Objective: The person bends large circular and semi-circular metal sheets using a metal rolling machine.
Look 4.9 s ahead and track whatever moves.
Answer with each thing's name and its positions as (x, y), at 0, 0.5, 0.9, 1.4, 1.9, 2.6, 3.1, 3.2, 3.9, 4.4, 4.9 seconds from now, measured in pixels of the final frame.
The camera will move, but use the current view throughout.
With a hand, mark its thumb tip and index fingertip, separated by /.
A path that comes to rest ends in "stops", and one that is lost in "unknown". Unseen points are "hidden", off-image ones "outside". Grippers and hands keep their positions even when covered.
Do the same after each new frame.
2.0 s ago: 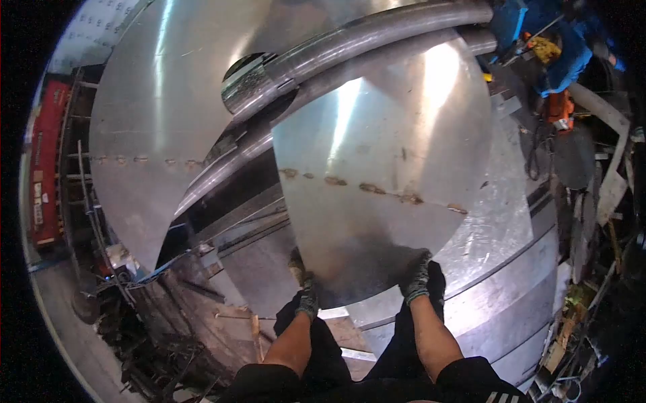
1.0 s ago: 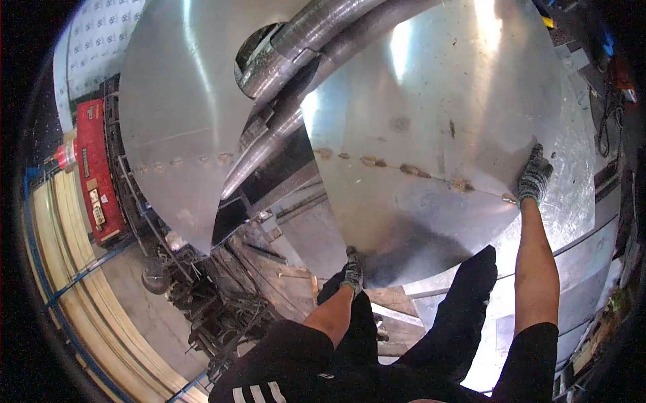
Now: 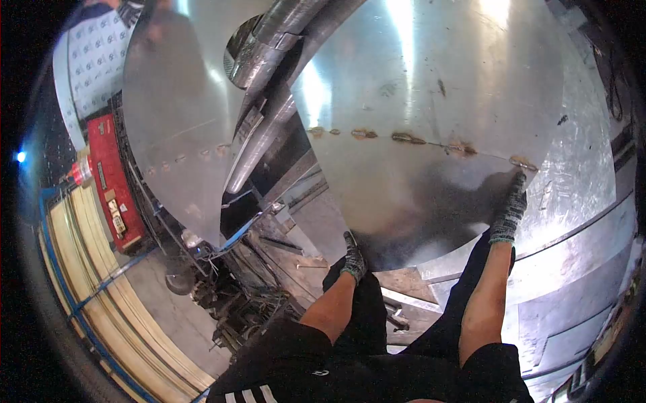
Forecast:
large circular metal sheet with welded seam: (419, 121) (424, 123) (428, 119) (429, 113) (430, 109) (435, 101) (436, 95) (437, 95) (434, 87) (429, 92) (450, 77)
left hand: (347, 234)/(368, 232) (346, 235)/(369, 235) (351, 235)/(371, 238) (358, 232)/(382, 229) (365, 229)/(388, 226) (372, 228)/(395, 223) (378, 224)/(395, 220) (381, 222)/(396, 219) (391, 217)/(424, 214) (390, 218)/(419, 220) (397, 224)/(417, 215)
right hand: (516, 175)/(505, 176) (510, 175)/(513, 179) (516, 171)/(520, 171) (527, 153)/(528, 157) (531, 142)/(531, 148) (540, 126)/(539, 132) (538, 116)/(536, 123) (540, 113)/(537, 120) (543, 77)/(541, 47) (545, 34)/(543, 19) (537, 15)/(537, 3)

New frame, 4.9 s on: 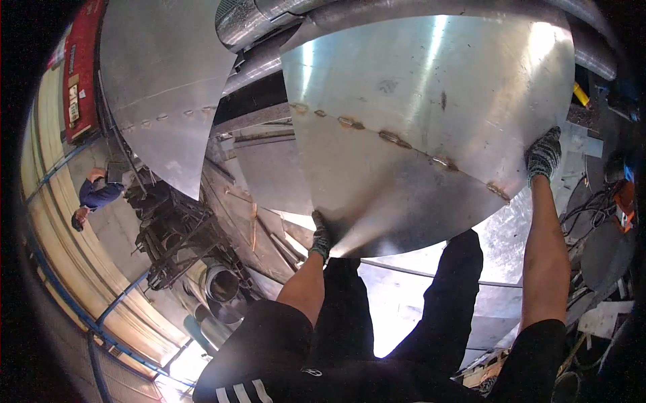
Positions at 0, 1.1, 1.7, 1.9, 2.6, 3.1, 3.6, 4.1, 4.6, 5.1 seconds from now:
large circular metal sheet with welded seam: (416, 129) (422, 121) (425, 119) (418, 114) (416, 119) (419, 109) (425, 114) (426, 118) (427, 119) (419, 117)
left hand: (313, 213)/(334, 209) (324, 213)/(345, 210) (331, 214)/(354, 210) (333, 212)/(356, 208) (333, 214)/(361, 213) (353, 222)/(379, 228) (350, 219)/(383, 232) (348, 219)/(380, 230) (359, 228)/(385, 224) (355, 219)/(383, 226)
right hand: (543, 139)/(555, 130) (552, 114)/(558, 102) (555, 114)/(564, 110) (521, 203)/(509, 186) (493, 206)/(473, 191) (490, 201)/(485, 195) (491, 206)/(487, 200) (495, 206)/(488, 199) (489, 200)/(481, 194) (503, 199)/(484, 192)

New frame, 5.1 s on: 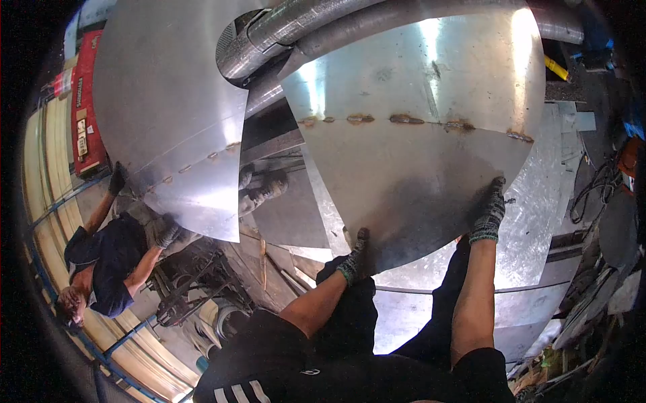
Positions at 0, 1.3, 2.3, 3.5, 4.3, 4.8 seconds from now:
large circular metal sheet with welded seam: (409, 119) (421, 107) (414, 97) (426, 83) (425, 74) (423, 65)
left hand: (361, 230)/(391, 236) (381, 219)/(403, 226) (390, 208)/(413, 213) (404, 211)/(415, 222) (416, 201)/(427, 211) (418, 192)/(433, 202)
right hand: (503, 177)/(484, 179) (522, 145)/(502, 153) (504, 150)/(489, 149) (503, 166)/(475, 170) (509, 147)/(480, 154) (509, 141)/(482, 147)

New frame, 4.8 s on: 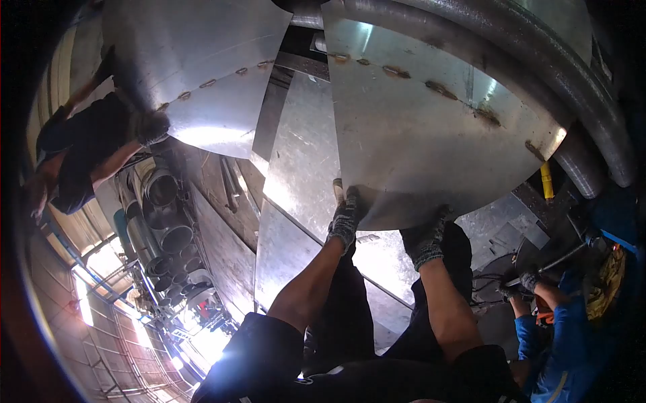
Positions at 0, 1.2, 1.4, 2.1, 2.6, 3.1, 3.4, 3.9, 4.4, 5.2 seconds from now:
large circular metal sheet with welded seam: (434, 103) (451, 119) (447, 119) (444, 119) (441, 118) (442, 117) (445, 117) (444, 121) (441, 114) (443, 112)
left hand: (351, 189)/(360, 199) (365, 185)/(387, 195) (363, 185)/(382, 196) (363, 186)/(384, 198) (362, 185)/(382, 197) (365, 186)/(385, 197) (367, 190)/(383, 194) (376, 187)/(380, 184) (380, 180)/(393, 181) (383, 183)/(395, 184)
right hand: (444, 209)/(422, 194) (451, 212)/(435, 199) (449, 212)/(432, 199) (447, 213)/(434, 197) (448, 209)/(435, 196) (447, 209)/(432, 196) (454, 209)/(439, 194) (464, 207)/(451, 195) (471, 200)/(448, 184) (481, 196)/(456, 179)

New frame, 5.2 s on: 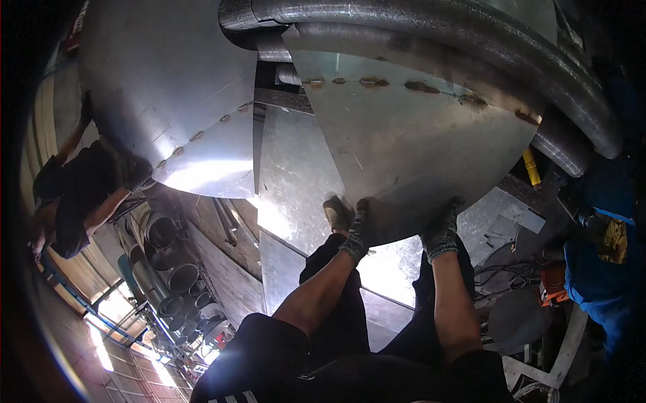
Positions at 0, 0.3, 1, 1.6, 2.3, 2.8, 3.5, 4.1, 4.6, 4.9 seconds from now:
large circular metal sheet with welded seam: (409, 121) (411, 120) (412, 112) (415, 117) (423, 113) (423, 114) (434, 116) (439, 121) (445, 118) (442, 115)
left hand: (361, 203)/(374, 201) (366, 202)/(381, 200) (374, 212)/(388, 209) (392, 212)/(408, 205) (392, 192)/(422, 191) (400, 196)/(430, 197) (419, 210)/(429, 198) (426, 203)/(443, 192) unknown
right hand: (461, 199)/(434, 187) (465, 198)/(438, 186) (468, 195)/(450, 184) (447, 209)/(423, 193) (458, 203)/(438, 194) (454, 198)/(439, 194) (448, 189)/(451, 192) (457, 184)/(459, 189) (468, 175)/(457, 183) (472, 169)/(460, 175)

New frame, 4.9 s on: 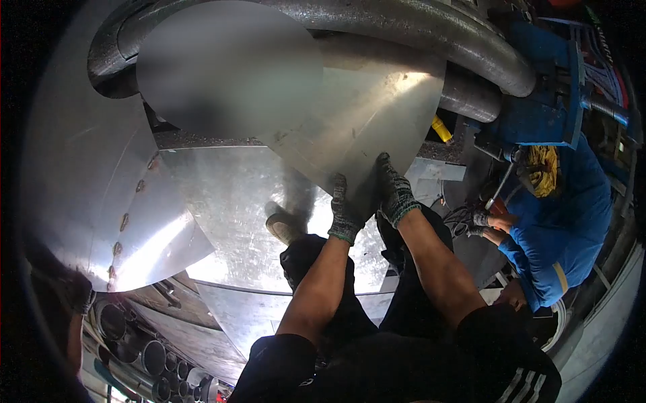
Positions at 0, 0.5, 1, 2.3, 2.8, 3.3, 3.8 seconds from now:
large circular metal sheet with welded seam: (341, 111) (341, 112) (355, 116) (348, 110) (351, 110) (365, 111) (364, 110)
left hand: (337, 174)/(375, 166) (335, 170)/(379, 160) (365, 196)/(353, 165) (376, 175)/(367, 161) (381, 177)/(372, 161) (391, 185)/(382, 156) (391, 181)/(390, 156)
right hand: (387, 154)/(374, 162) (387, 152)/(374, 159) (393, 158)/(384, 162) (386, 161)/(381, 171) (399, 152)/(382, 161) (386, 165)/(386, 167) (395, 154)/(391, 158)

